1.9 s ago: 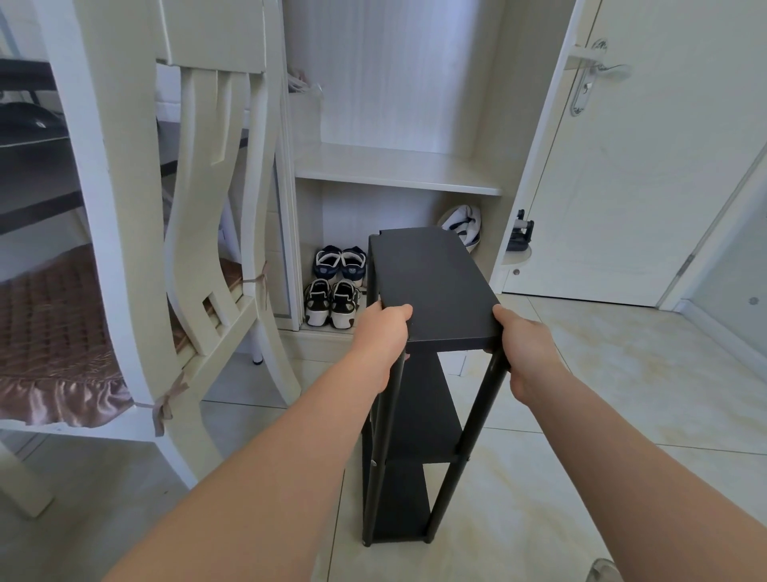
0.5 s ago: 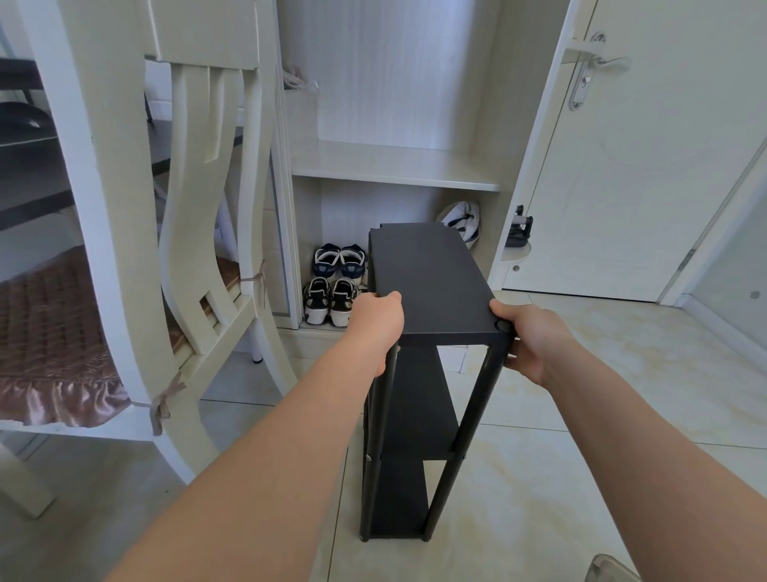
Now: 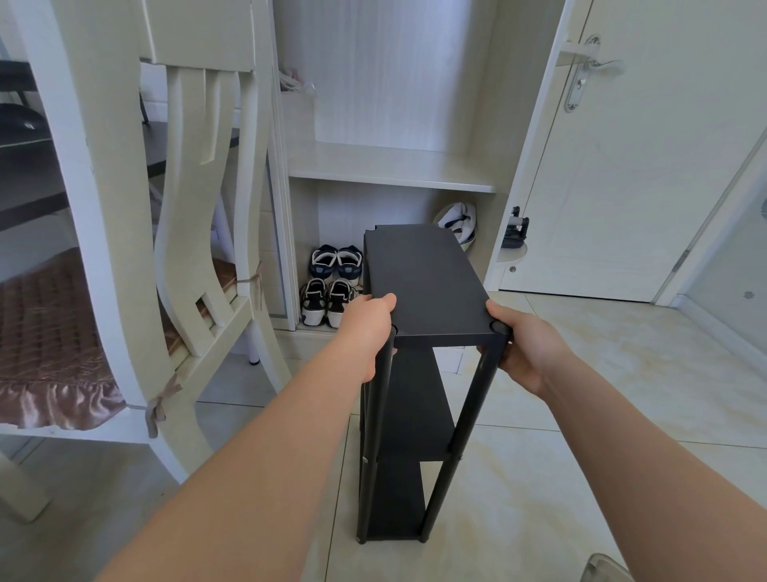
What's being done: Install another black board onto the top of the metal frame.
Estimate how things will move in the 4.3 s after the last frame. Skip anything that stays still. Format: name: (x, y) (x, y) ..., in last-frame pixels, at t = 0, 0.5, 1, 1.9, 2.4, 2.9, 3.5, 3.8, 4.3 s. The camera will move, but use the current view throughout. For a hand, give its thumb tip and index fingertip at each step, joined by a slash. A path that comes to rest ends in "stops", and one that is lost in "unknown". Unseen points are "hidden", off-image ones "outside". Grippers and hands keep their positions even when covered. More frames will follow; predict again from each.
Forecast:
black shelf board: (428, 282) (431, 281) (435, 284) (468, 296) (460, 290) (457, 291) (463, 283) (469, 287) (439, 279)
black metal rack frame: (409, 416) (409, 416) (403, 417) (437, 416) (430, 409) (428, 411) (433, 401) (450, 429) (420, 413)
left hand: (392, 300)/(395, 301) (392, 299)/(400, 302) (387, 286)/(369, 290) (422, 323)/(407, 324) (383, 300)/(382, 293) (371, 290)/(371, 288) (389, 285)/(355, 286) (488, 302)/(483, 324) (420, 300)/(423, 317)
right hand: (482, 306)/(474, 315) (486, 306)/(477, 314) (477, 320)/(469, 326) (555, 279)/(570, 294) (557, 287)/(549, 304) (542, 303)/(543, 310) (532, 310)/(529, 312) (550, 298)/(537, 319) (530, 297)/(542, 356)

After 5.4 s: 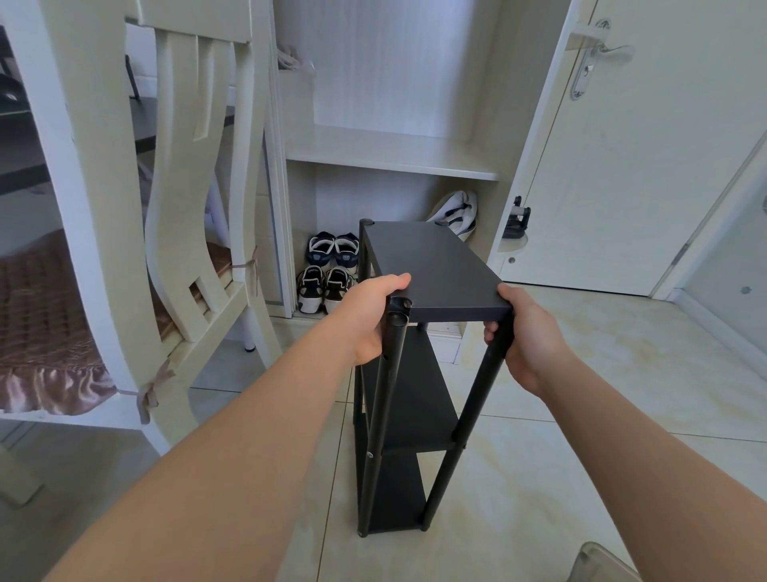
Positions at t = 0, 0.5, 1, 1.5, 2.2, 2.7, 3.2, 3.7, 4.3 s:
black shelf board: (434, 268) (434, 267) (432, 273) (427, 280) (427, 282) (427, 283) (428, 283) (423, 283) (429, 297)
left hand: (413, 281)/(420, 289) (411, 286)/(416, 291) (415, 298)/(417, 304) (406, 302)/(410, 305) (397, 290)/(392, 301) (395, 286)/(385, 298) (397, 287)/(397, 301) (406, 295)/(402, 313) (331, 250)/(327, 272)
right hand: (497, 290)/(488, 307) (498, 292)/(491, 312) (495, 300)/(484, 311) (496, 311)/(499, 313) (488, 304)/(488, 315) (488, 306)/(490, 316) (490, 310)/(487, 320) (502, 315)/(509, 323) (520, 312)/(514, 318)

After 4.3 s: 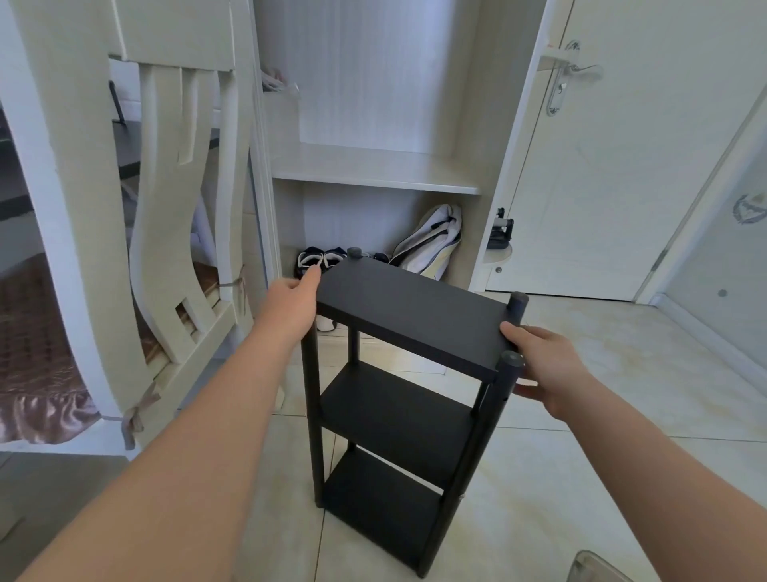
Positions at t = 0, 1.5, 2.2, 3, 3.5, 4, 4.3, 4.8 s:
black shelf board: (413, 312) (429, 322) (429, 326) (430, 329) (427, 328) (427, 330) (419, 328) (448, 328)
left hand: (316, 269)/(312, 290) (345, 308)/(346, 320) (344, 309)/(345, 323) (340, 316)/(346, 327) (343, 315)/(346, 326) (313, 342)/(335, 346) (320, 430)/(345, 403) (357, 417)/(352, 417)
right hand: (502, 324)/(497, 330) (516, 332)/(516, 339) (514, 338)/(515, 340) (516, 336)/(511, 337) (516, 337)/(516, 341) (538, 301)/(528, 309) (452, 316)/(452, 295) (343, 347)/(332, 302)

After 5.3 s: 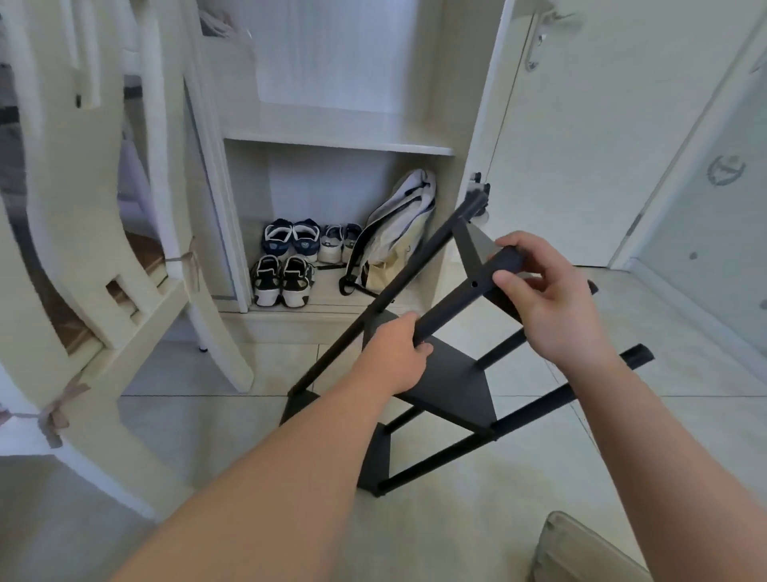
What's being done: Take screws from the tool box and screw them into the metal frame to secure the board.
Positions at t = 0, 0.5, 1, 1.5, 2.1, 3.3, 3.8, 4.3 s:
black shelf board: (485, 266) (530, 389) (478, 428) (454, 424) (454, 420) (454, 420) (461, 429) (457, 423)
black metal rack frame: (434, 378) (396, 387) (364, 409) (344, 418) (341, 413) (341, 413) (344, 398) (344, 393)
silver screw: hidden hidden hidden hidden hidden (585, 573) (507, 445) (478, 440)
left hand: (430, 340)/(426, 333) (474, 396)/(480, 392) (442, 431)/(431, 427) (422, 434)/(414, 426) (542, 538)/(536, 519) (532, 555)/(519, 542) (473, 410)/(477, 416) (460, 409)/(450, 420)
right hand: (498, 274)/(496, 246) (570, 393)/(572, 381) (514, 441)/(514, 430) (493, 442)/(490, 424) (628, 571)/(612, 560) (603, 580)/outside (519, 451)/(511, 450) (489, 447)/(488, 445)

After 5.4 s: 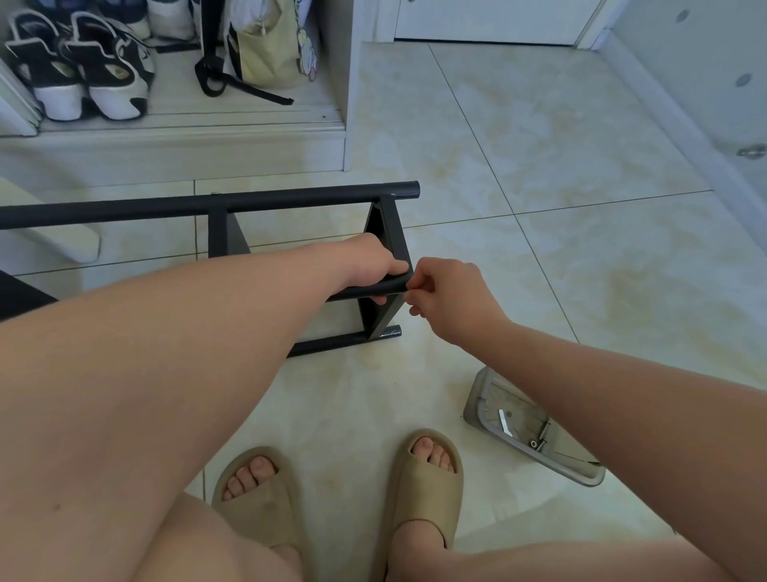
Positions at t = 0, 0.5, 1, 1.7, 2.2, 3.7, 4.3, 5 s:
black shelf board: (386, 264) (387, 253) (388, 265) (388, 265) (388, 265) (388, 265) (386, 269) (389, 349)
black metal rack frame: (225, 240) (227, 239) (229, 248) (274, 285) (274, 285) (274, 285) (230, 267) (221, 306)
small metal nut: hidden hidden hidden hidden (474, 412) (415, 251) hidden hidden
left hand: (403, 264)/(392, 270) (398, 259)/(390, 279) (401, 254)/(387, 271) (486, 387)/(468, 363) (478, 400)/(477, 402) (384, 217)/(421, 259) (364, 274)/(333, 284) (354, 394)/(322, 379)
right hand: (416, 293)/(416, 297) (410, 290)/(415, 291) (404, 294)/(432, 277) (539, 411)/(527, 402) (476, 413)/(475, 406) (426, 257)/(413, 247) (398, 293)/(410, 276) (394, 404)/(419, 392)

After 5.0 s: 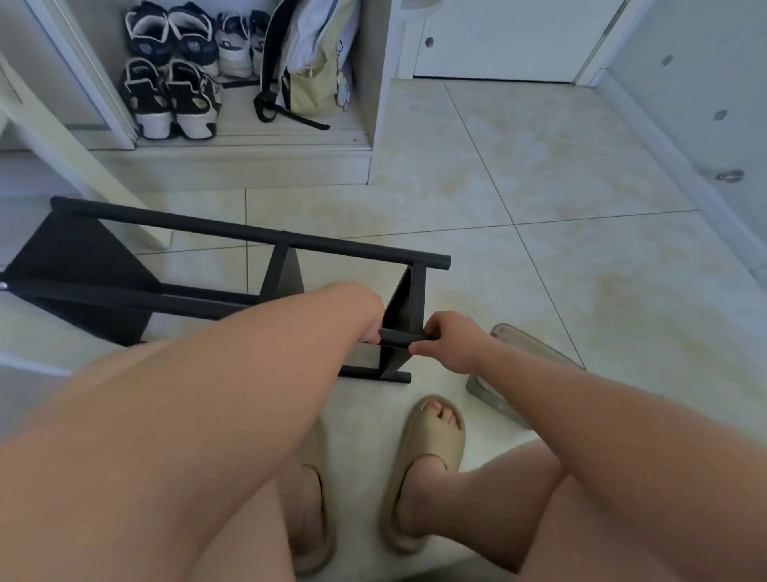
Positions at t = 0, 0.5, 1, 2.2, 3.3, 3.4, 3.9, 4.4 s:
black shelf board: (405, 314) (410, 405) (410, 443) stops
black metal rack frame: (278, 278) (279, 339) (284, 363) (285, 350) stops
left hand: (380, 335)/(356, 327) (362, 437)/(338, 424) (357, 479)/(335, 467) (376, 423)/(396, 424) (386, 478)/(386, 489) (388, 480)/(389, 496) (391, 483)/(397, 503) (388, 482)/(394, 502)
right hand: (409, 346)/(428, 341) (391, 463)/(423, 472) (383, 514)/(424, 495) (383, 514)/(436, 388) stops

